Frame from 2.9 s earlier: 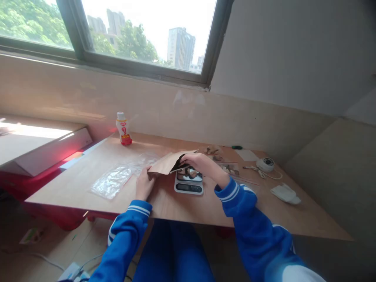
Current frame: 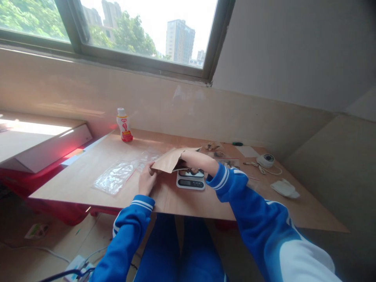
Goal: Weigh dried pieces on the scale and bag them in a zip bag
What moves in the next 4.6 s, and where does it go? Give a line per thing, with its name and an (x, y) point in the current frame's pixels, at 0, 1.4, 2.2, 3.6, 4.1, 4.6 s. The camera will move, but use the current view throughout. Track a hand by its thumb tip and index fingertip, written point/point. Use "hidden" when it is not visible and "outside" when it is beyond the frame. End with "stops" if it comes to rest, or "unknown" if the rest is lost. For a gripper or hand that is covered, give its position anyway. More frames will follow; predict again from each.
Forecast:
brown kraft paper pouch: (170, 161) (169, 147) (185, 152) (178, 141) (183, 142) (183, 142)
left hand: (156, 171)/(155, 163) (152, 168)/(148, 163) (155, 166)/(153, 159) (156, 161)/(151, 153) (147, 166)/(144, 162) (134, 166)/(134, 167)

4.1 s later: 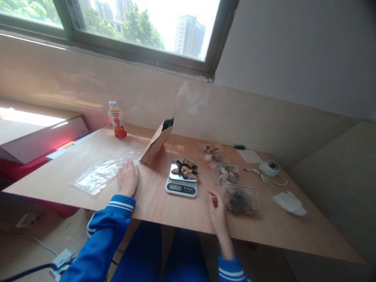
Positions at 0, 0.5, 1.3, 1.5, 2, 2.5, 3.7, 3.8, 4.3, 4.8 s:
brown kraft paper pouch: (157, 143) (157, 143) (158, 146) (143, 144) (139, 150) stops
clear zip bag: (128, 159) (126, 160) (124, 154) (115, 154) (126, 158) (127, 158) (142, 156) (143, 158) (153, 161) (146, 164)
left hand: (135, 166)/(133, 161) (120, 165)/(121, 166) (111, 167)/(114, 164) (103, 172)/(107, 167) (106, 171)/(111, 167) (111, 169)/(115, 167) (146, 180)/(150, 171) (146, 178)/(146, 169) (153, 177)/(154, 171) (139, 173)/(138, 175)
right hand: (210, 194)/(207, 192) (211, 196)/(206, 195) (178, 153)/(179, 150) (151, 158)/(152, 154) (203, 166)/(199, 164) (199, 158)/(197, 156) (149, 172)/(146, 164) (150, 174)/(147, 165) (153, 175)/(152, 179) (195, 164)/(192, 164)

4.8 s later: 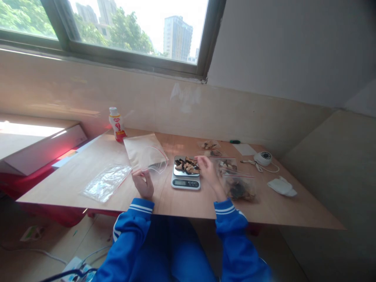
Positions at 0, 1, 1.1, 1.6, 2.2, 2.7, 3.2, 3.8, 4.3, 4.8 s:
clear zip bag: (153, 162) (158, 163) (159, 164) (160, 169) stops
bunch of dried brown pieces: (187, 165) (187, 165) (187, 164) (182, 165) (183, 164) (177, 160) (179, 163) (181, 164) (177, 162) (163, 172)
left hand: (146, 172)/(145, 173) (160, 171)/(158, 169) (161, 171)/(159, 170) (157, 170)/(157, 170) stops
right hand: (197, 159)/(193, 160) (194, 165)/(193, 163) (188, 161)/(187, 157) (184, 165)/(183, 159) (188, 168)/(188, 161) (166, 160)/(168, 148) (184, 159)/(183, 152) (191, 161)/(187, 163) (173, 153)/(170, 151) (183, 161)/(180, 160)

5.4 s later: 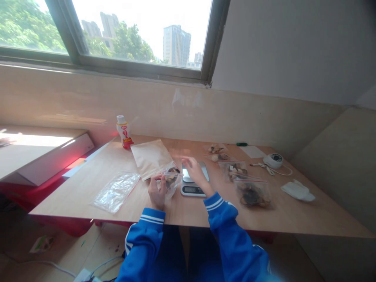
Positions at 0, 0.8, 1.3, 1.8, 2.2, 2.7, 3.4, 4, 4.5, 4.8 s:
clear zip bag: (170, 179) (167, 184) (196, 196) (199, 220) (209, 217) (216, 214) (211, 214) (212, 213) (214, 212) (211, 214)
bunch of dried brown pieces: (171, 178) (168, 183) (196, 199) (198, 222) (206, 220) (212, 217) (208, 216) (210, 215) (210, 214) (209, 218)
left hand: (163, 177)/(163, 177) (158, 190)/(157, 189) (178, 199)/(170, 188) (175, 204)/(174, 201) (182, 203)/(179, 200) (191, 203)/(189, 200) (189, 200)/(185, 198) (199, 205)/(195, 202) (200, 205)/(196, 205) (199, 206)/(197, 199)
right hand: (183, 161)/(180, 160) (179, 178)/(183, 163) (223, 197)/(207, 186) (230, 202)/(224, 202) (245, 203)/(231, 204) (249, 200)/(235, 197) (236, 199)/(229, 197) (235, 200)/(229, 202) (236, 200)/(231, 200) (230, 199)/(223, 195)

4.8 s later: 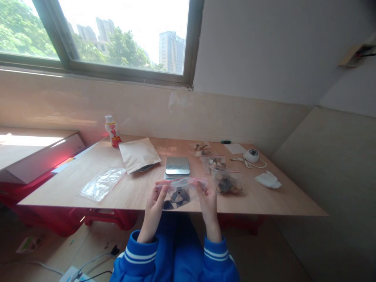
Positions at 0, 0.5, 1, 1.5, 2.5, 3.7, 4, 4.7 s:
right hand: (195, 182)/(192, 180) (194, 182)/(191, 182) (195, 183)/(192, 186) (190, 182)/(188, 178) (188, 184)/(186, 185) stops

